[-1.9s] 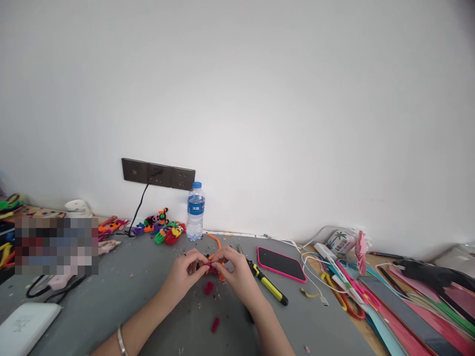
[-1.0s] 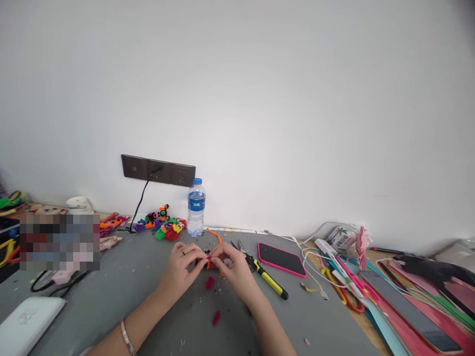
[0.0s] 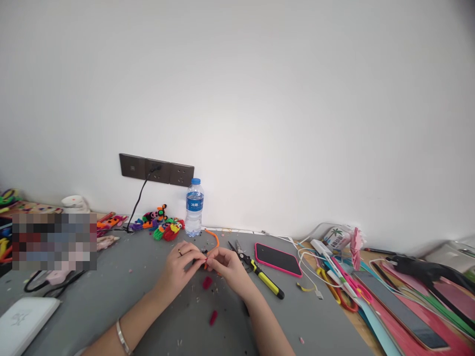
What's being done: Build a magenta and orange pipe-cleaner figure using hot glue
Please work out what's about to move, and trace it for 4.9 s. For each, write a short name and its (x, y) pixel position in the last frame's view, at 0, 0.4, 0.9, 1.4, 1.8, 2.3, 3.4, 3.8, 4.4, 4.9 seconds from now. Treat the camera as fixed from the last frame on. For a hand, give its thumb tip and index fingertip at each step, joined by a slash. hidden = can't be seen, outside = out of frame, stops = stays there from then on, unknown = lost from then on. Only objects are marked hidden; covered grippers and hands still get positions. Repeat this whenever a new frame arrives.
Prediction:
magenta pipe-cleaner piece: (206, 258) (206, 257) (207, 258) (210, 259) (212, 266) hidden hidden hidden hidden (210, 264)
magenta pipe-cleaner piece: (207, 283) (207, 283) (207, 283) (207, 283) (207, 283) (210, 285) (207, 263) (208, 262) (207, 262) (209, 312)
left hand: (203, 256)/(205, 261) (202, 253)/(203, 260) (204, 256)/(207, 262) (206, 257)/(209, 263) (209, 273)/(210, 272) (206, 284)/(214, 278) (211, 268)/(206, 262) (210, 260)/(209, 261) (210, 259)/(207, 259) (209, 267)/(208, 267)
right hand: (206, 259)/(208, 264) (206, 259)/(208, 260) (209, 257)/(209, 261) (214, 257)/(213, 259) (220, 272)/(217, 275) (222, 271)/(218, 268) (210, 261)/(210, 264) (211, 261)/(210, 264) (208, 261)/(208, 260) (214, 310)/(215, 310)

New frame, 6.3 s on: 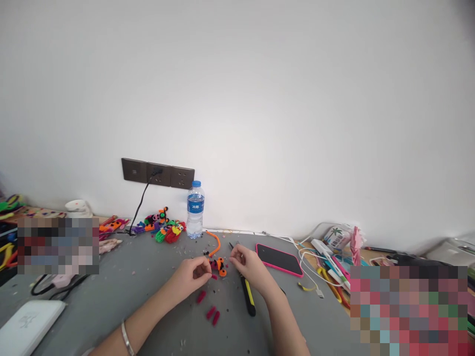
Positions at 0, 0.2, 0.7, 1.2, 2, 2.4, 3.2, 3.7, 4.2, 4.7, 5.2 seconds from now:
magenta pipe-cleaner piece: (212, 265) (212, 266) (210, 263) (211, 261) (211, 262) (211, 265) (211, 263) (210, 261) (209, 261) (209, 256) (209, 255)
left hand: (210, 275)/(209, 278) (207, 277)/(208, 277) (206, 266)/(209, 265) (208, 260)/(208, 264) (207, 261)/(208, 265) (207, 265)/(204, 273) (208, 263)/(207, 270) (208, 260)/(208, 264) (209, 258)/(208, 258) (211, 259)/(207, 266) (211, 258)/(208, 266)
right hand: (231, 258)/(232, 261) (236, 257)/(240, 259) (213, 267)/(212, 266) (214, 261)/(214, 265) (213, 264)/(213, 265) (212, 268)/(214, 269) (213, 262)/(212, 266) stops

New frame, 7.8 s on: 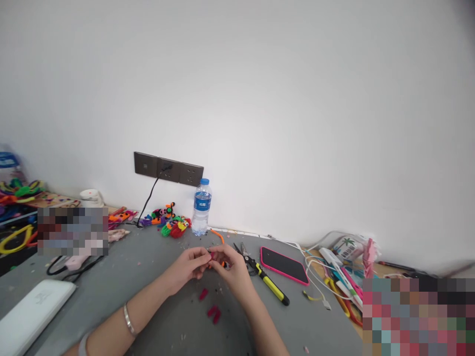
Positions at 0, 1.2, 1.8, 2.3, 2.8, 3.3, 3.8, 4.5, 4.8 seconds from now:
left hand: (213, 254)/(208, 265) (211, 263)/(209, 275) (214, 266)/(211, 266) (210, 260)/(212, 261) (213, 256)/(212, 260) (213, 253)/(211, 260) (212, 253)/(209, 261) (210, 250)/(208, 255) (209, 252)/(207, 255)
right hand: (210, 260)/(209, 253) (210, 265)/(214, 265) (212, 262)/(216, 261) (213, 260)/(213, 267) (211, 259)/(214, 265) stops

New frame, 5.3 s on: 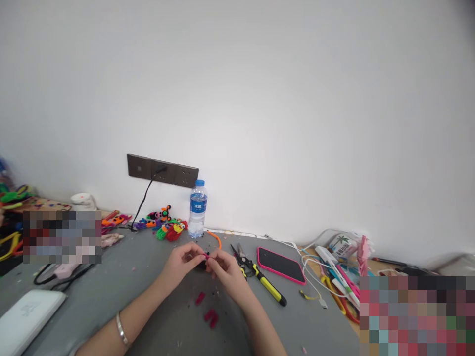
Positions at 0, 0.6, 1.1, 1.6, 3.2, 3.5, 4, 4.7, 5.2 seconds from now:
magenta pipe-cleaner piece: (206, 255) (204, 250) (200, 247) (202, 250) (204, 252) stops
left hand: (204, 255)/(203, 259) (200, 248)/(198, 252) (197, 246)/(195, 249) (200, 249)/(196, 252) (201, 252)/(198, 256) stops
right hand: (208, 258)/(209, 267) (232, 243)/(231, 249) (234, 250)/(234, 249) (231, 253)/(230, 253) (221, 270)/(216, 261) (231, 257)/(228, 253) (239, 252)/(236, 253) (237, 248)/(237, 262) (237, 242)/(227, 263)

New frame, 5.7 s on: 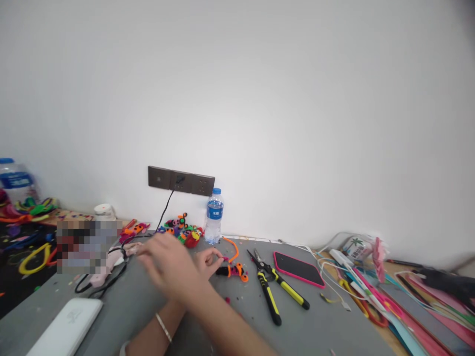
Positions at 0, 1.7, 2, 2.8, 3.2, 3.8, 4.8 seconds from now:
pink hot glue gun: (106, 268) (262, 268) (275, 283) (249, 270) stops
magenta pipe-cleaner piece: (225, 259) (223, 251) stops
left hand: (222, 255)/(220, 261) (220, 251)/(219, 254) stops
right hand: (141, 256)/(136, 260) (245, 302)/(237, 313) (260, 299)/(251, 309) (246, 280)/(234, 282) (247, 280)/(233, 284) (247, 280)/(235, 287) (248, 278)/(238, 287)

